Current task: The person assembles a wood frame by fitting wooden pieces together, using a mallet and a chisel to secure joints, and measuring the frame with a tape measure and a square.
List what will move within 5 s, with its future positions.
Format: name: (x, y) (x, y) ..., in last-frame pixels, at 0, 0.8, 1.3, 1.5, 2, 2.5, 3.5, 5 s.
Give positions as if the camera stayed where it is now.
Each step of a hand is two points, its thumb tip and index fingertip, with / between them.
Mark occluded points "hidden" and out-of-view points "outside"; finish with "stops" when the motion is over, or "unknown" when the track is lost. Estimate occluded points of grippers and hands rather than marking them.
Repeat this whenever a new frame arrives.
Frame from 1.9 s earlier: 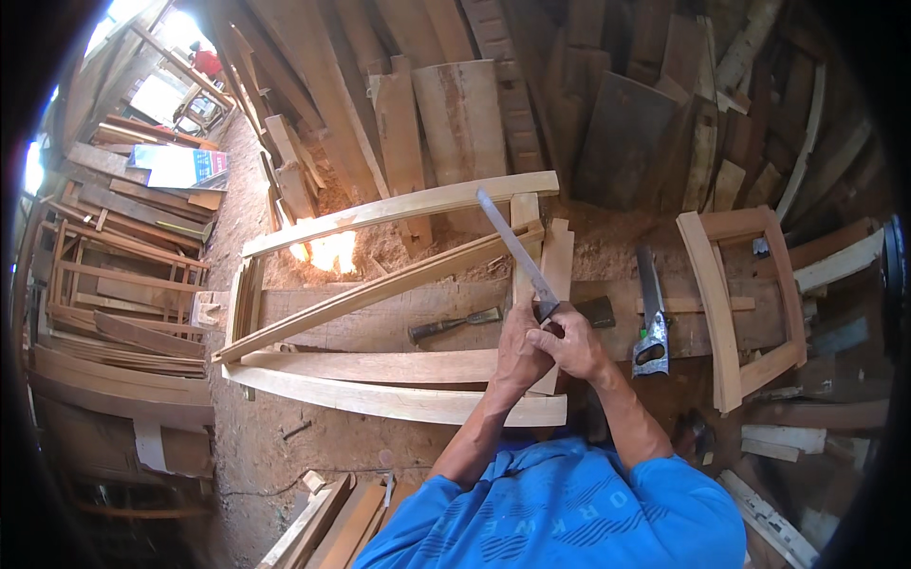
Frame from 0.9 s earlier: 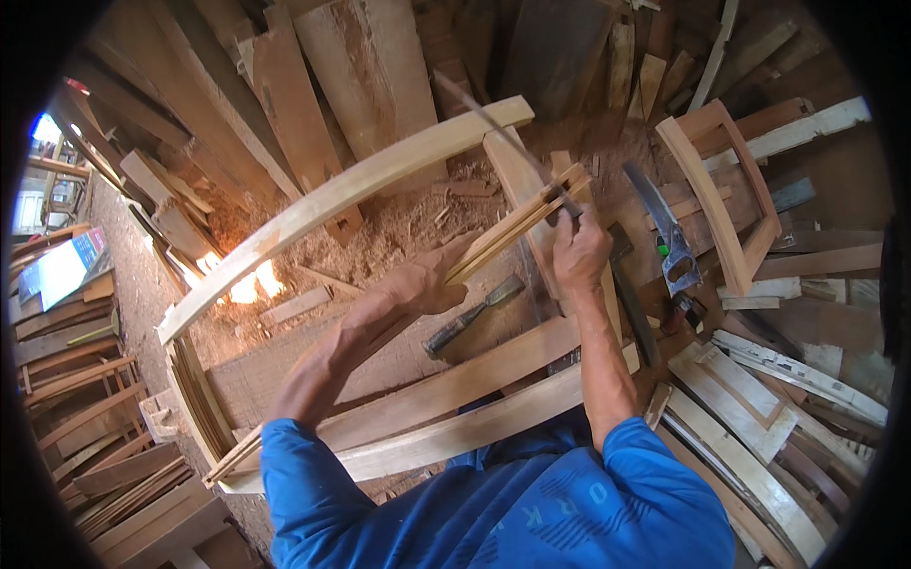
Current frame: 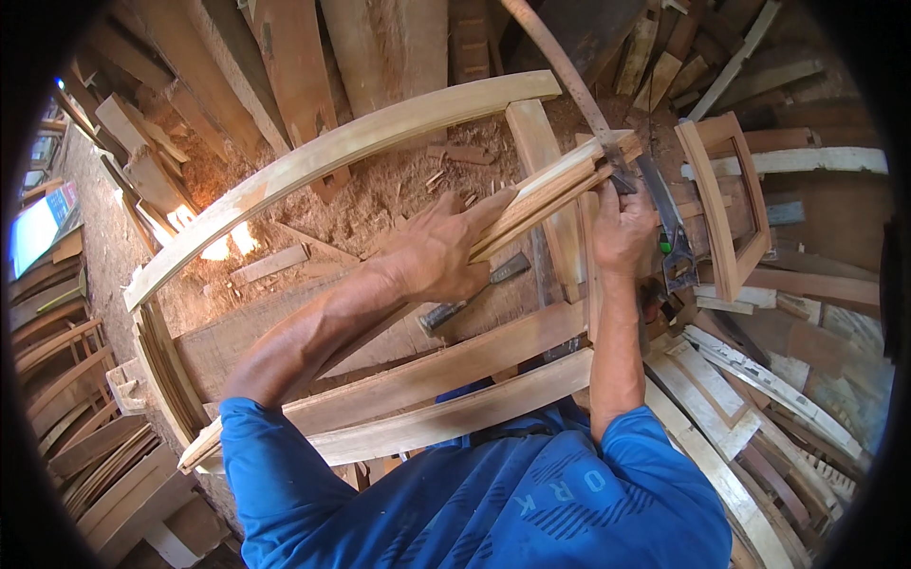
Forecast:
metal try square: (576, 88) (672, 226) (704, 226) (689, 236) (701, 238) (673, 219) stops
dark-handled wood chisel: (481, 286) (481, 286) (481, 286) (481, 286) (481, 286) (481, 286) (481, 286) (505, 297)
long grooved rail with orange spot: (413, 292) (392, 278) (390, 271) (388, 273) (380, 272) (412, 265) (414, 266) (413, 286)
hand saw: (666, 220) (666, 220) (666, 220) (666, 220) (666, 220) (666, 220) (674, 220) (692, 221)
left hand: (471, 266)/(503, 191) (445, 257)/(479, 205) (443, 258)/(469, 198) (443, 256)/(466, 198) (447, 255)/(465, 193) (507, 249)/(518, 187) (514, 237)/(516, 176) (517, 312)/(541, 275)
right hand: (613, 179)/(611, 170) (660, 259)/(664, 265) (675, 256)/(675, 263) (661, 262)/(669, 265) (658, 273)/(676, 268) (692, 279)/(712, 279) (676, 264)/(681, 265) (525, 300)/(518, 270)

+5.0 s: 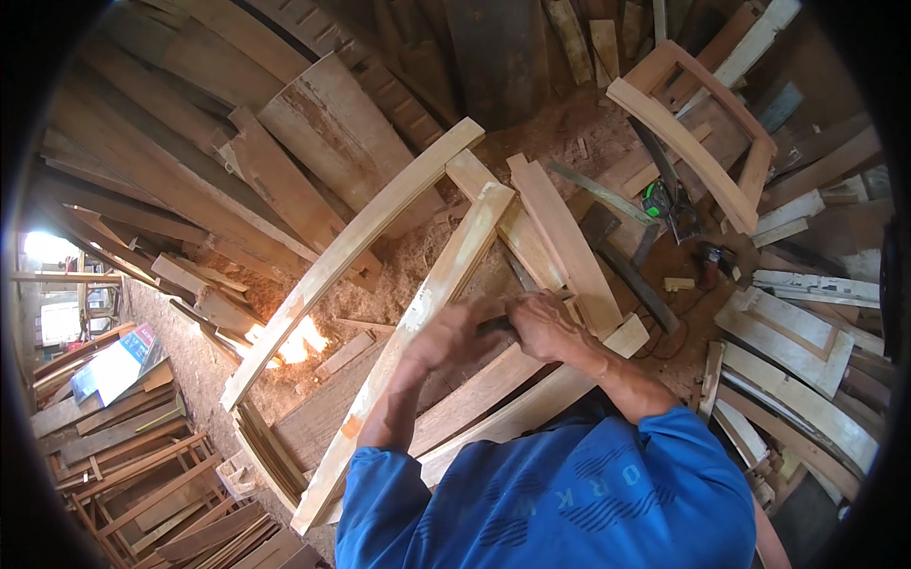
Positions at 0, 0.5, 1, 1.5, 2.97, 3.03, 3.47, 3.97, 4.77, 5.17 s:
dark-handled wood chisel: (494, 327) (614, 204) (531, 176) (540, 164) (548, 174) (549, 178) (560, 187) (582, 201) (588, 245) (581, 224)
long grooved rail with orange spot: (403, 341) (402, 344) (465, 269) (465, 269) (465, 269) (465, 269) (465, 269) (465, 269) (415, 305) (406, 346)
left hand: (498, 336)/(505, 299) (467, 297)/(446, 243) (554, 205)/(557, 166) (562, 183)/(551, 178) (570, 195)/(558, 175) (567, 199)/(558, 178) (565, 211)/(563, 188) (566, 225)/(573, 197) (514, 300)/(499, 238) (450, 310)/(450, 270)
right hand: (517, 323)/(505, 300) (587, 226)/(589, 212) (517, 214)/(520, 191) (583, 229)/(591, 209) (596, 228)/(604, 208) (595, 229)/(603, 208) (595, 227)/(598, 202) (591, 169)/(630, 101) (585, 224)/(568, 203) (581, 219)/(576, 215)

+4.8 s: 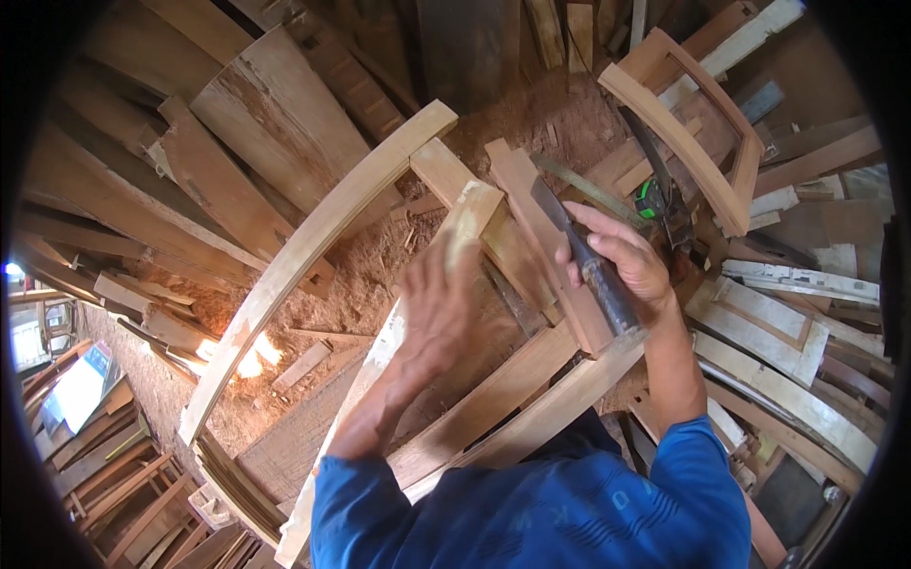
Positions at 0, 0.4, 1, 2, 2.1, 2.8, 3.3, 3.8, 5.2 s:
dark-handled wood chisel: (584, 256) (573, 227) (551, 192) (536, 199) (535, 203) (548, 193) (572, 176) (617, 191) (615, 204)
long grooved rail with orange spot: (384, 356) (373, 388) (377, 396) (378, 395) (378, 397) (381, 392) (379, 395) (396, 402) (344, 446)
left hand: (497, 324)/(480, 252) (417, 333)/(413, 285) (428, 328)/(424, 321) (429, 330)/(425, 314) (432, 332)/(426, 314) (430, 331)/(423, 309) (433, 333)/(424, 304) (448, 351)/(428, 306) (429, 361)/(399, 351)
right hand: (591, 237)/(563, 207) (577, 226)/(569, 219) (526, 202)/(541, 199) (511, 214)/(526, 212) (522, 207)/(533, 204) (529, 198)/(544, 198) (543, 176)/(551, 184) (618, 201)/(613, 172) (507, 244)/(477, 211)

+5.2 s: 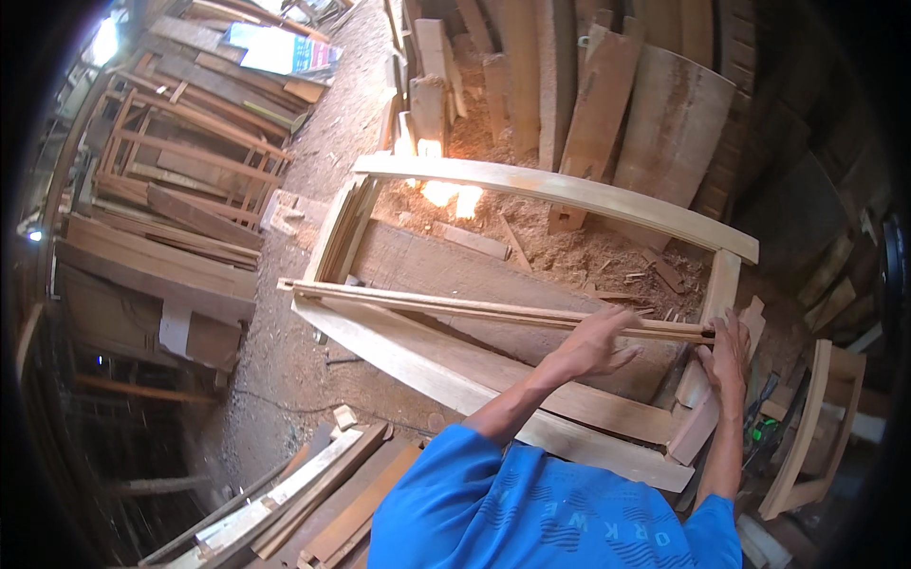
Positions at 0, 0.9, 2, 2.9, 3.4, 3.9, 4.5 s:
long grooved rail with orange spot: (498, 312) (473, 280) (539, 194) (590, 217) (597, 222) stops
short wooden rail with tenons: (716, 391) (716, 391) (716, 391) (727, 376) (742, 358) (758, 364) (728, 369)
long pinkish wooden rail: (484, 370) (484, 370) (484, 370) (484, 370) (510, 365) (516, 373) (550, 381)
left hand: (638, 344)/(639, 319) (464, 273)/(463, 268) (515, 186)/(527, 193) (636, 278)/(651, 238) (617, 437)/(653, 394) (599, 458)/(643, 422) (692, 416)/(699, 400)
right hand: (705, 352)/(716, 319) (729, 357)/(738, 325) (745, 310)/(754, 284) (707, 375)/(750, 365) (720, 359)/(763, 353) (771, 346)/(769, 336) (748, 377)/(731, 354)

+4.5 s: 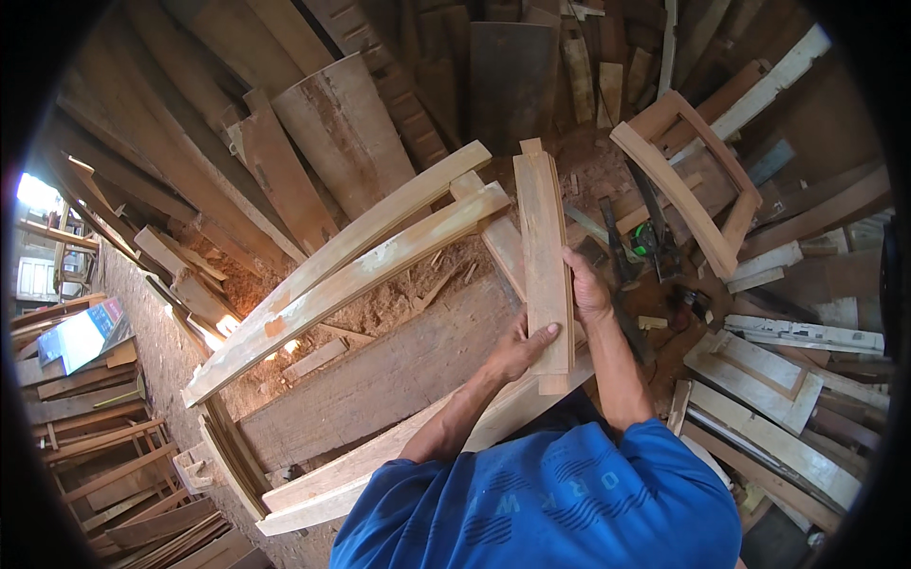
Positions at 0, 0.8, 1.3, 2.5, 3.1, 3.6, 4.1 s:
long grooved rail with orange spot: (342, 287) (342, 287) (342, 287) (352, 286) (353, 282) (353, 275) (350, 267)
short wooden rail with tenons: (545, 263) (548, 290) (522, 318) (531, 276) (528, 267) stops
left hand: (556, 325)/(554, 303) (510, 326)/(514, 312) (469, 253)/(454, 222) (433, 256)/(441, 211) (437, 248)/(437, 204) (454, 227)/(486, 205) (445, 219)/(465, 194)
right hand: (567, 249)/(537, 248) (595, 299)/(626, 235) (574, 362)/(589, 323) (534, 323)/(565, 296) (530, 310)/(560, 284) (529, 305)/(558, 270) (518, 283)/(542, 252)

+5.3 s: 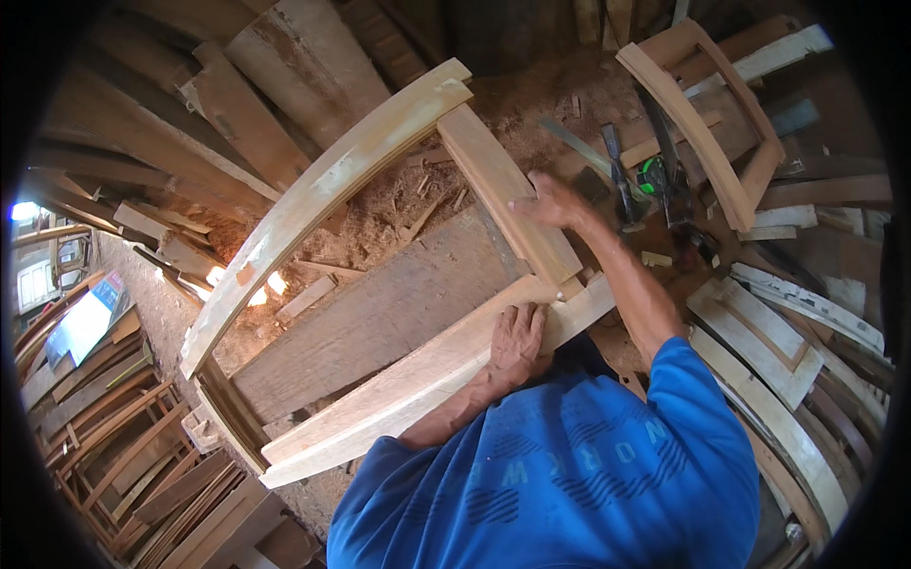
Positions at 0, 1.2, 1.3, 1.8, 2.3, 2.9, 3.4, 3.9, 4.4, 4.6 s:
long grooved rail with orange spot: (306, 213) (306, 213) (306, 218) (304, 220) (306, 217) (340, 184) (377, 147) (378, 139) (373, 146) (367, 151)
short wooden rail with tenons: (508, 196) (511, 202) (507, 195) (499, 191) (503, 193) (488, 195) (479, 199) (473, 208) (480, 203) (488, 197)
left hand: (544, 350)/(541, 307) (448, 239)/(421, 193) (376, 199)/(336, 154) (360, 206)/(331, 166) (384, 184)/(363, 133) (398, 172)/(381, 145) (442, 142)/(401, 137) (436, 130)/(409, 134) (420, 123)/(408, 137) (426, 125)/(409, 129)
right hand: (510, 204)/(527, 189) (517, 245)/(539, 192) (516, 249)/(540, 189) (518, 245)/(543, 193) (513, 231)/(542, 176) (503, 246)/(529, 201) (514, 242)/(520, 218) (516, 245)/(519, 228) (520, 237)/(520, 221) (517, 233)/(521, 210)

